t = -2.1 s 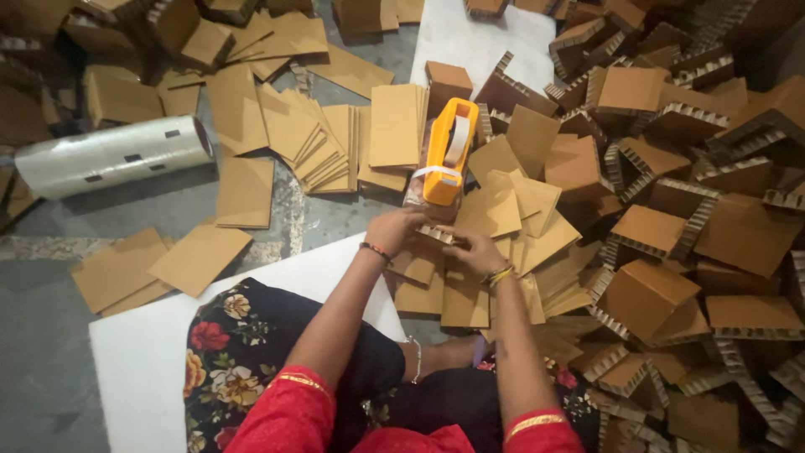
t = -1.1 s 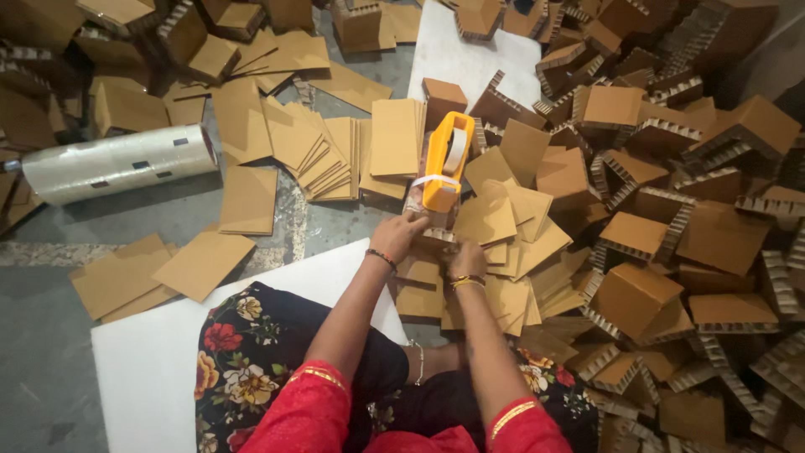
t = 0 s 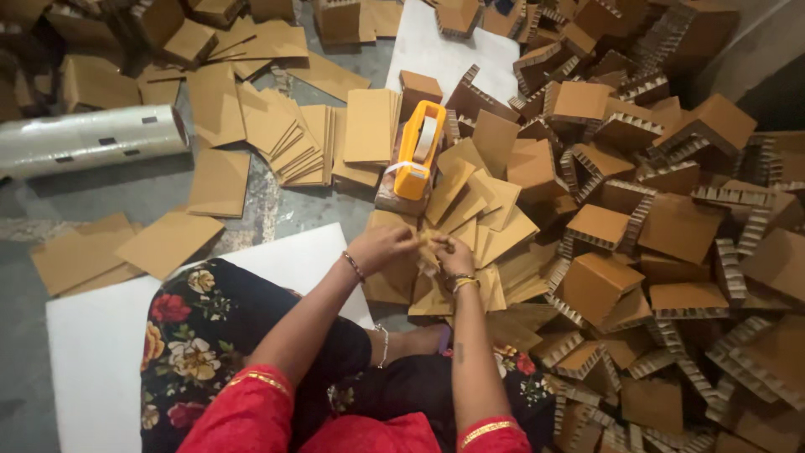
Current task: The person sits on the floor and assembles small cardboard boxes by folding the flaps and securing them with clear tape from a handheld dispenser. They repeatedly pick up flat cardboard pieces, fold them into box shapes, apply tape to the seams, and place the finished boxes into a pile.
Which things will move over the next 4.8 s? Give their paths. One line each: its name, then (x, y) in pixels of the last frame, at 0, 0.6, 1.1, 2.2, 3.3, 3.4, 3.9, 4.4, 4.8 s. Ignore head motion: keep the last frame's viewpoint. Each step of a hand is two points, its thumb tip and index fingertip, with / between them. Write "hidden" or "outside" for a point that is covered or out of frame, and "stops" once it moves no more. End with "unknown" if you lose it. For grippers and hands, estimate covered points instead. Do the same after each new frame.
honeycomb cardboard corner piece: (413, 252) (398, 235) (398, 233) (403, 230) (310, 123) outside (32, 9) hidden hidden
honeycomb cardboard corner piece: (535, 169) (535, 169) (535, 169) (535, 169) (535, 169) (535, 169) (530, 168) (424, 216) (393, 265)
left hand: (401, 249)/(420, 242) (379, 223)/(392, 184) (381, 222)/(387, 202) (383, 225)/(397, 204) (272, 116)/(253, 90) (194, 119)/(185, 96) (388, 235)/(388, 206) (378, 254)/(376, 209) (373, 258)/(378, 213)
right hand: (430, 243)/(432, 239) (412, 243)/(418, 224) (441, 194)/(435, 190) (408, 226)/(417, 209) (472, 232)/(469, 221) (521, 190)/(522, 188) (545, 176)/(589, 160) (436, 251)/(434, 238) (406, 276)/(413, 241)

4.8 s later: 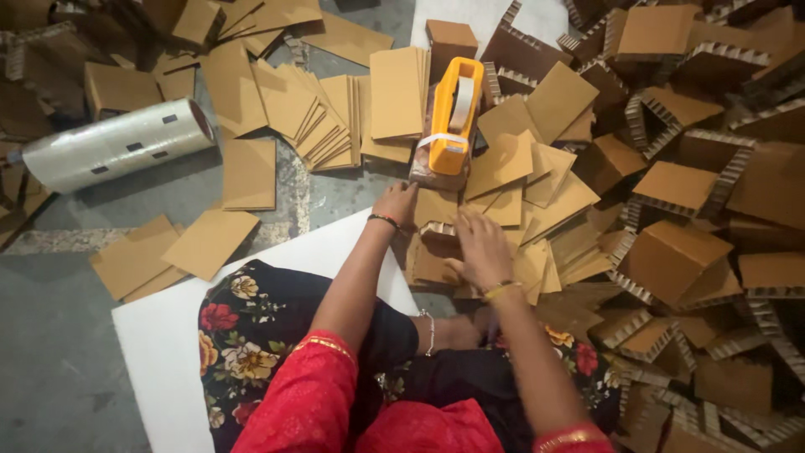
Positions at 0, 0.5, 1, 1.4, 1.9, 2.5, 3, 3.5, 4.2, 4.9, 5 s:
honeycomb cardboard corner piece: (436, 249) (428, 247) (434, 239) (438, 231) (439, 239) (432, 233) (440, 214) (441, 207) (439, 209) (447, 219) (456, 179)
flat tan cardboard sheet: (499, 165) (499, 165) (514, 157) (529, 188) (445, 247) (433, 241) hidden hidden hidden hidden hidden
left hand: (414, 230)/(416, 183) (436, 204)/(426, 201) (422, 233)/(430, 214) (426, 209)/(436, 204) (424, 222)/(441, 207) (435, 219)/(435, 209) (427, 194)/(435, 186) (430, 185)/(437, 176) (429, 188)/(435, 179) (436, 202)/(441, 191) (425, 184)/(412, 166)
right hand: (451, 256)/(457, 217) (451, 245)/(446, 213) (488, 203)/(496, 175) (539, 177)/(562, 162) (447, 246)/(463, 212) (442, 233)/(450, 206) (469, 165)/(471, 161) (465, 170)/(462, 181) (457, 152)/(456, 158) (481, 202)/(479, 198) (489, 200)/(486, 190)

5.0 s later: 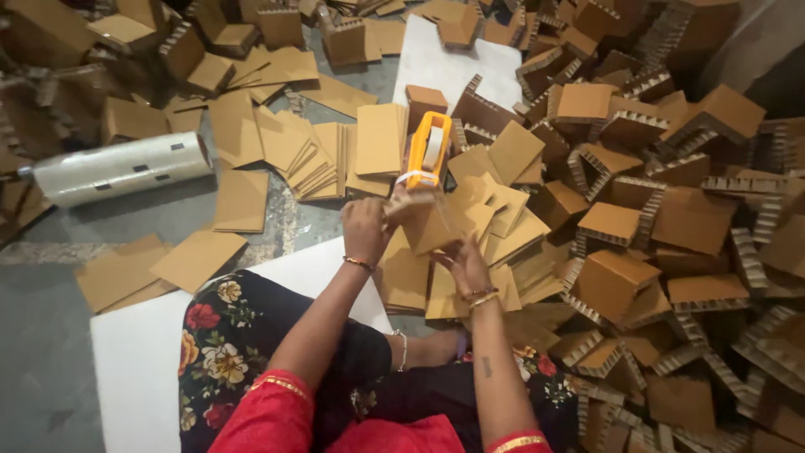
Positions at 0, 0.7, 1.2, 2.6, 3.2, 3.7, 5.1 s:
honeycomb cardboard corner piece: (425, 220) (409, 261) (418, 251) (423, 252) (415, 253) (420, 246) (432, 245)
left hand: (397, 224)/(386, 207) (413, 256)/(417, 233) (403, 238)/(416, 226) (417, 254)/(425, 248) (401, 245)/(419, 219) (402, 243)/(414, 218) (419, 235)/(423, 221)
right hand: (455, 242)/(453, 234) (419, 256)/(425, 236) (440, 179)/(441, 187) (441, 241)/(445, 237) (422, 264)/(433, 243) (439, 175)/(434, 180) (436, 221)/(439, 227)

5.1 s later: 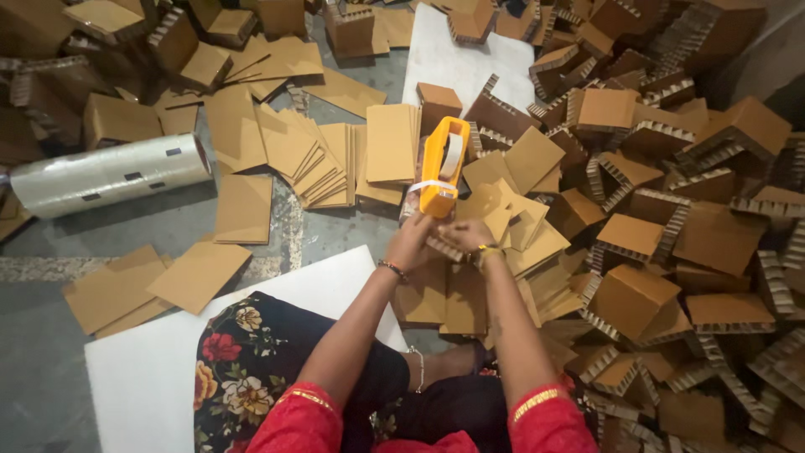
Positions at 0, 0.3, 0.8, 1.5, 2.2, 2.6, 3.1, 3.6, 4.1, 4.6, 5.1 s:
honeycomb cardboard corner piece: (438, 252) (459, 280) (243, 17) (238, 90) stops
honeycomb cardboard corner piece: (628, 237) (628, 237) (628, 237) (620, 235) (612, 219) (423, 281) (418, 286) (412, 293) (427, 282) (426, 274) (414, 280)
flat tan cardboard sheet: hidden hidden (482, 222) (482, 222) (482, 222) (482, 222) (482, 222) (482, 222) (482, 222) (493, 224) (458, 275)
left hand: (429, 243)/(433, 229) (446, 268)/(454, 259) (306, 157)/(292, 149) (403, 261)/(402, 235) (405, 272)/(406, 233) (392, 244)/(404, 232) (399, 262)/(403, 233) (411, 252)/(403, 233) (412, 269)/(419, 263) (415, 258)/(424, 251) (419, 259)/(427, 253)
right hand: (444, 228)/(446, 233) (470, 267)/(462, 264) (541, 252)/(549, 243) (600, 245)/(629, 236) (590, 246)/(611, 229) (470, 315)/(464, 311) (433, 288)/(434, 260) (434, 289)/(427, 260) (463, 268)/(456, 254) (503, 240)/(509, 237) (453, 309)/(449, 281)

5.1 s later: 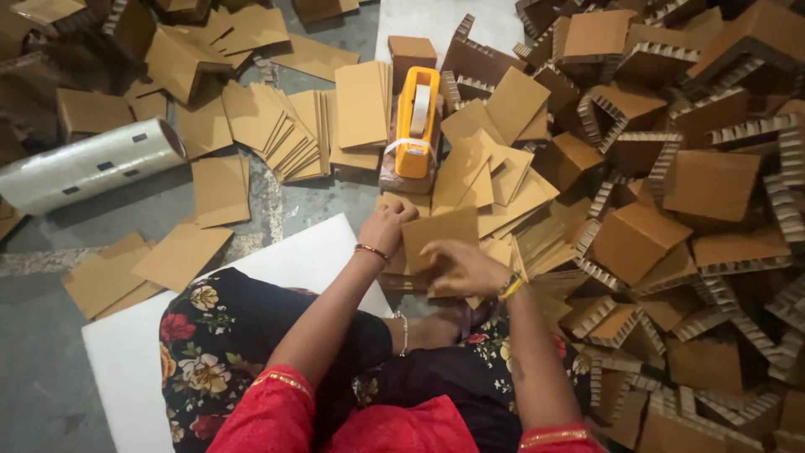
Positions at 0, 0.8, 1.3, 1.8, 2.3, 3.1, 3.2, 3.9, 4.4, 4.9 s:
honeycomb cardboard corner piece: (400, 248) (406, 255) (406, 241) (405, 259) (403, 254) (417, 243) (418, 241) (410, 222) stops
flat tan cardboard sheet: (440, 239) (448, 230) (436, 256) (410, 265) (406, 261) hidden hidden hidden hidden hidden
left hand: (406, 226)/(414, 219) (402, 227)/(413, 215) (408, 231)/(410, 217) (402, 232)/(408, 224) (408, 248)/(420, 228) (407, 226)/(420, 220) (405, 222)/(419, 215) (401, 205)/(411, 196) (400, 203)/(404, 194) (403, 209)/(412, 197)
right hand: (438, 274)/(433, 246) (463, 239)/(472, 218) (454, 253)/(456, 229) (428, 260)/(427, 232) (410, 247)/(406, 239) (433, 249)/(442, 220) (428, 245)/(441, 219) (434, 131)/(438, 142) (419, 222)/(435, 215) (426, 177)/(433, 179)

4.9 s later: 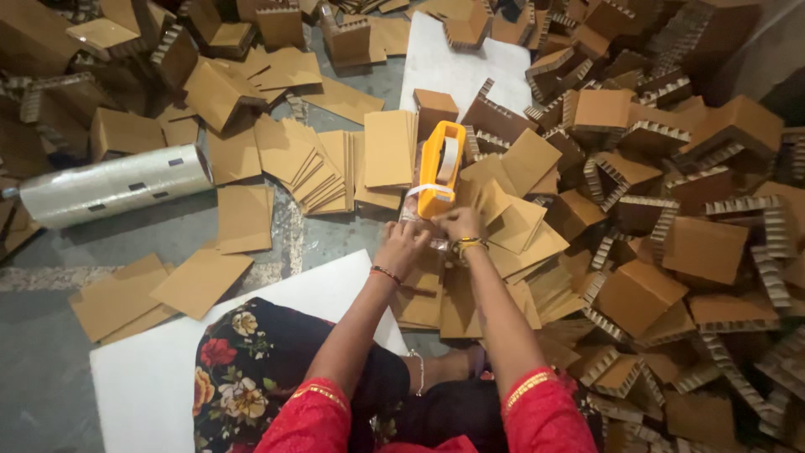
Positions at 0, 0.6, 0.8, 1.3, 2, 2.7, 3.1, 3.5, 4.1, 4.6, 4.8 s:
honeycomb cardboard corner piece: (425, 259) (439, 243) (425, 235) (415, 262) (421, 262) (427, 263) (433, 267) (440, 272) (421, 268) (425, 260) (428, 258)
left hand: (416, 246)/(425, 235) (412, 242)/(402, 228) (416, 238)/(397, 233) (399, 243)/(396, 215) (408, 248)/(417, 234) (413, 240)/(418, 239) (418, 250)/(429, 242) (433, 267)/(450, 256) (420, 254)/(414, 233) (420, 248)/(418, 231) (424, 245)/(420, 229)
right hand: (437, 217)/(442, 219) (481, 250)/(463, 244) (428, 268)/(456, 239) (437, 266)/(439, 244) (444, 215)/(439, 222) (434, 254)/(449, 231) (440, 239)/(440, 240) (466, 249)/(467, 245) (429, 266)/(440, 257) (448, 181)/(448, 182) (455, 218)/(452, 227)

